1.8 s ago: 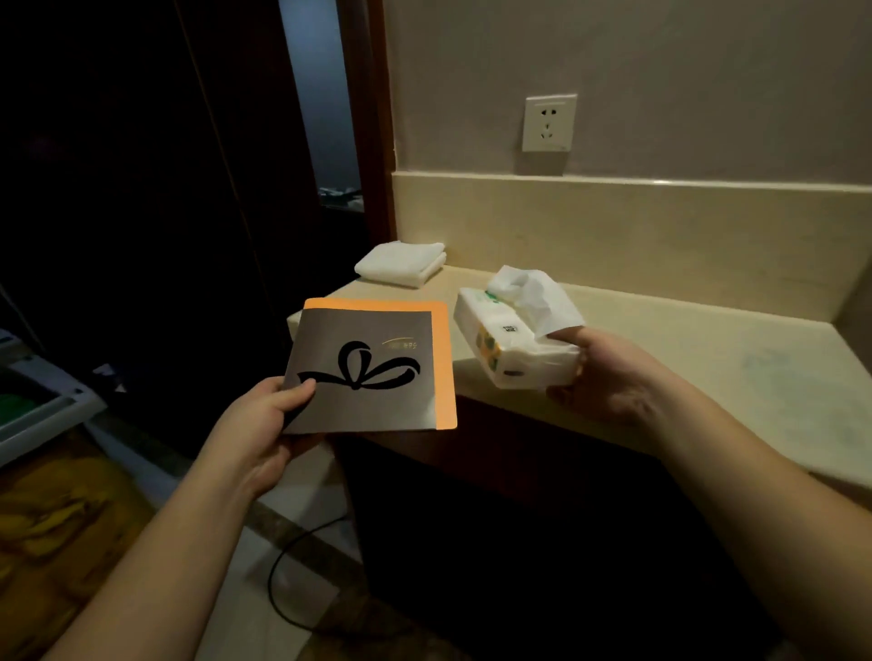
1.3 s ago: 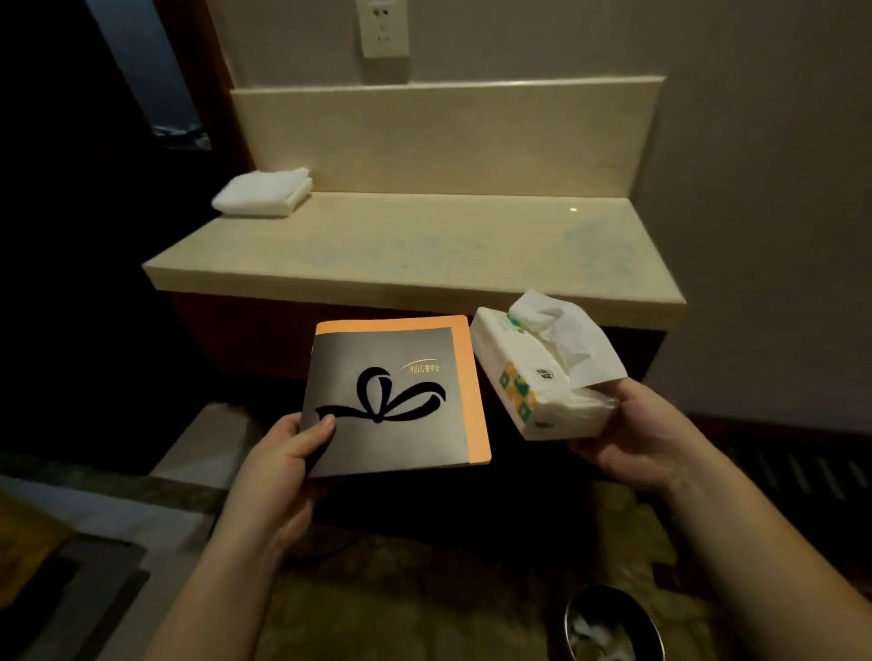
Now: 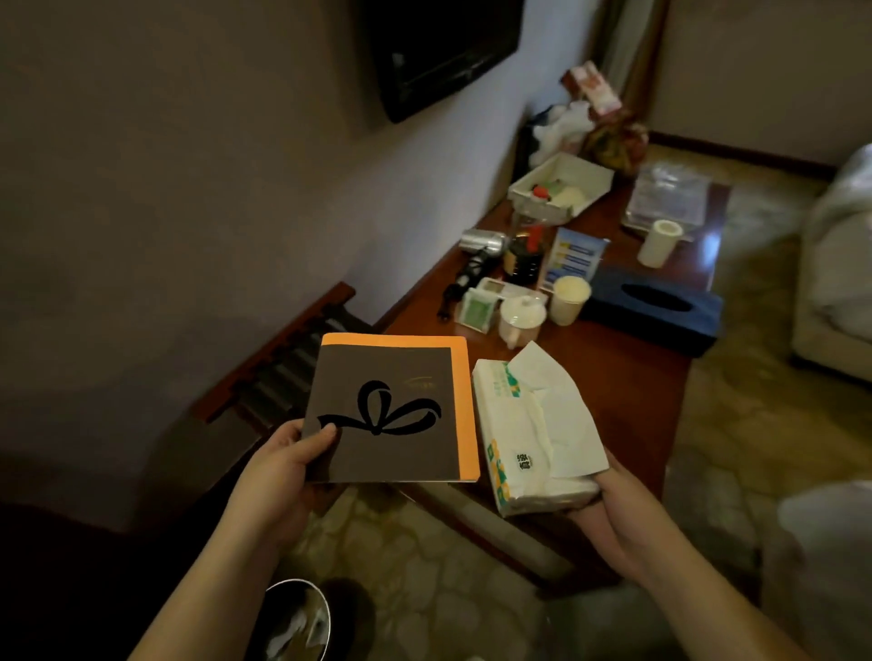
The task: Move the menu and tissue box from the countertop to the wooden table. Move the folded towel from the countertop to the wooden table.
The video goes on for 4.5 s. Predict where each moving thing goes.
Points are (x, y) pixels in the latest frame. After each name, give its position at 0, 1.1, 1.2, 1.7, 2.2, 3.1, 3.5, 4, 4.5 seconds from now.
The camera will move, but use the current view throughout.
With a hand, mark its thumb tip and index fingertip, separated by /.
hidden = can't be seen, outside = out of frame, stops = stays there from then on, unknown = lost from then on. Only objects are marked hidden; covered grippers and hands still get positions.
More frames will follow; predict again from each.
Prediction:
gray and orange menu booklet: (392, 409) (435, 360) (434, 359) (430, 364) (429, 366) (429, 366) (429, 366) hidden hidden
white soft tissue pack: (535, 433) (519, 386) (514, 382) (502, 381) (500, 383) (500, 383) (500, 383) hidden hidden
left hand: (334, 427)/(336, 423) (404, 360)/(404, 359) (404, 358)/(403, 357) (399, 364)/(389, 352) (399, 362)/(387, 350) (321, 432)/(319, 436) (45, 617)/(41, 613) outside unknown
right hand: (566, 447)/(555, 424) (520, 411)/(538, 411) (515, 410)/(531, 407) (509, 408)/(530, 402) (507, 410)/(525, 405) (516, 438)/(515, 440) (297, 479)/(293, 473) outside unknown

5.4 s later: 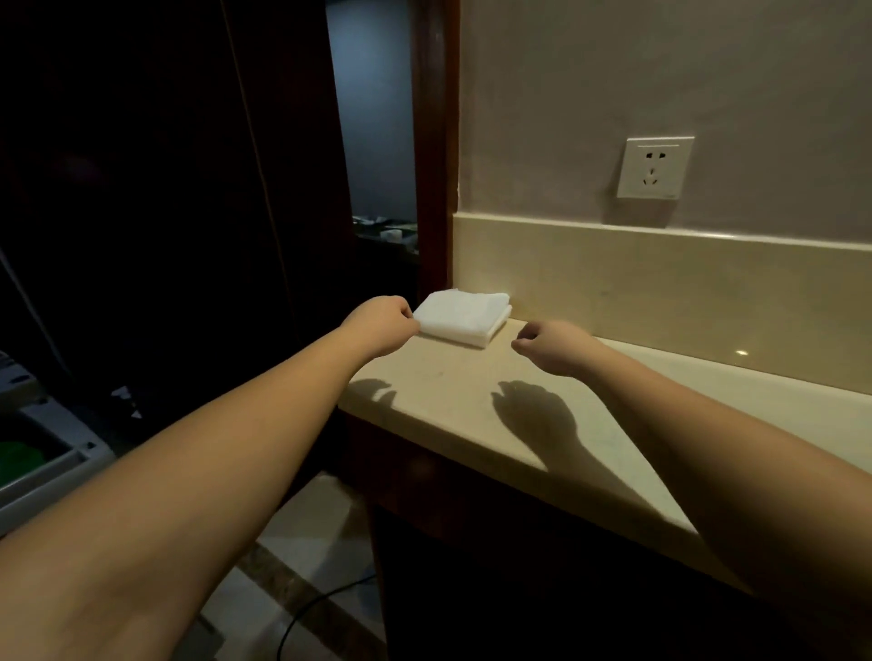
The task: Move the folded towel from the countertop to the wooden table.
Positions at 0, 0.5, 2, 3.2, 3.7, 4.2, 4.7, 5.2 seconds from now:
folded white towel: (462, 316) (466, 315) (467, 302) outside hidden hidden hidden hidden
left hand: (413, 320)/(409, 326) (444, 306)/(418, 297) (446, 316)/(439, 311) unknown
right hand: (515, 339)/(520, 346) (486, 314)/(504, 318) (493, 293)/(495, 304) unknown

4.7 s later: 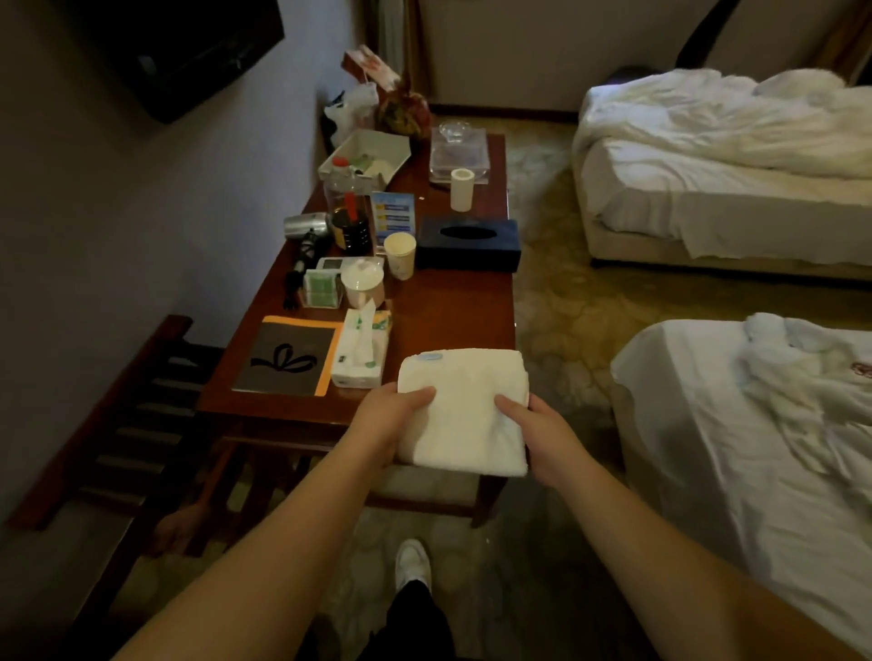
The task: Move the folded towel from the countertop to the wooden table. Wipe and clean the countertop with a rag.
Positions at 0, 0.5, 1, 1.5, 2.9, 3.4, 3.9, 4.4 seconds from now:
folded white towel: (463, 410) (457, 360) stops
brown rag: (178, 527) (178, 527) (178, 527) (178, 527) (178, 527) (173, 526) (173, 547) (108, 586)
left hand: (433, 388)/(422, 385) (428, 331)/(411, 330) (425, 339)/(414, 337) (425, 347)/(415, 340) (167, 570)/(174, 571) (181, 526)/(190, 527) (156, 540)/(164, 543) (58, 591)/(96, 570)
right hand: (493, 395)/(497, 391) (474, 341)/(483, 348) (477, 345)/(494, 351) (492, 338)/(496, 333) (226, 515)/(227, 518) (185, 512)/(195, 500) (166, 544)/(167, 548) (100, 593)/(87, 594)

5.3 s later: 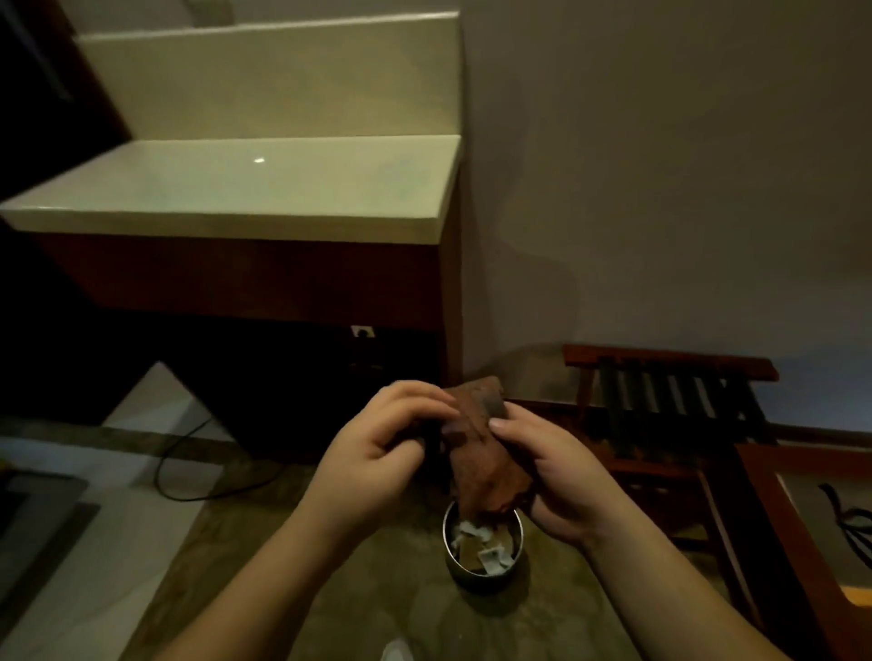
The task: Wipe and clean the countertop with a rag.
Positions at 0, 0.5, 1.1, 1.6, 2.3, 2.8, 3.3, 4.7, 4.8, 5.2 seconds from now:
brown rag: (482, 447) (250, 387) (44, 290) (42, 229) (115, 163) (113, 161) (113, 164) (133, 153) (125, 153) (126, 151)
left hand: (425, 440)/(463, 420) (216, 388)/(219, 379) (18, 300)/(9, 293) outside outside/(8, 188) (28, 197)/(40, 194) (15, 191)/(46, 196) (8, 195)/(42, 196) (5, 194)/(40, 195) (13, 198)/(39, 195)
right hand: (486, 419)/(461, 401) (250, 374)/(232, 356) outside/(16, 262) (13, 242)/outside (92, 160)/(99, 156) (91, 161)/(97, 158) (86, 160)/(100, 159) (112, 150)/(123, 151) (103, 150)/(112, 150) (105, 149)/(114, 152)

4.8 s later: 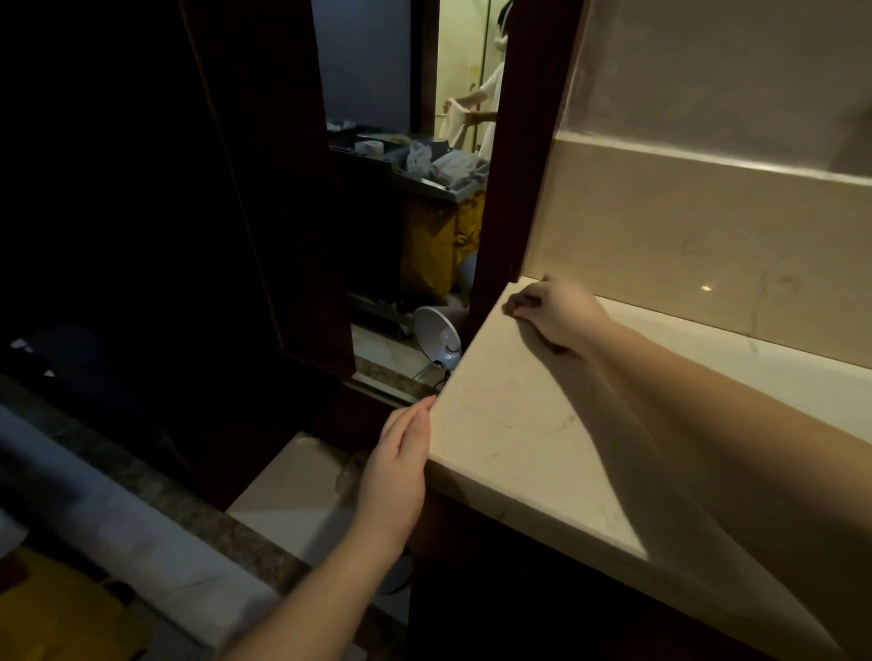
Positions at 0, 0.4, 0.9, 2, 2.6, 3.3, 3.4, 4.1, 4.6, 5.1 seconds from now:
brown rag: (523, 305) (520, 298) (527, 284) (516, 290) (483, 365) (464, 426) (486, 389) (474, 446) (483, 462) (495, 429)
left hand: (416, 410)/(437, 393) (416, 410)/(438, 395) (415, 412)/(436, 395) (416, 411)/(438, 396) (417, 412)/(436, 396) (439, 451)/(437, 409) (441, 463)/(436, 412) (421, 476)/(428, 414) (393, 432)/(427, 425) (444, 398)/(446, 397)
right hand: (512, 303)/(514, 300) (508, 300)/(507, 299) (522, 281)/(527, 281) (507, 289)/(513, 289) (471, 373)/(478, 367) (456, 437)/(451, 424) (474, 391)/(473, 380) (471, 446)/(465, 434) (478, 463)/(471, 447) (490, 426)/(488, 414)

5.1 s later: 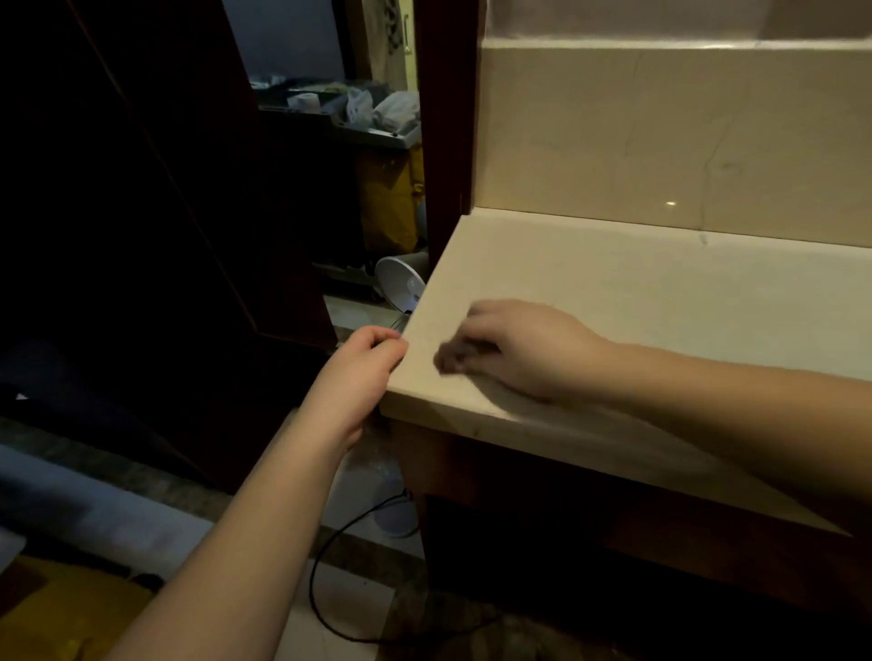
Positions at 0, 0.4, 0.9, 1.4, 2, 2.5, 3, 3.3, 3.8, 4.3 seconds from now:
brown rag: (458, 354) (465, 359) (487, 282) (493, 258) (501, 273) (534, 228) (511, 214) (521, 212) (538, 217) (547, 229)
left hand: (405, 336)/(408, 335) (420, 321)/(409, 319) (421, 323)/(410, 320) (420, 323)/(409, 321) (419, 324)/(409, 320) (422, 319)/(412, 319) (456, 304)/(426, 292) stops
right hand: (452, 352)/(449, 343) (456, 355)/(451, 348) (474, 283)/(476, 274) (484, 256)/(491, 249) (492, 279)/(500, 275) (527, 230)/(533, 226) (509, 214)/(517, 212) (518, 207)/(525, 206) (539, 210)/(551, 213) (545, 227)/(556, 225)

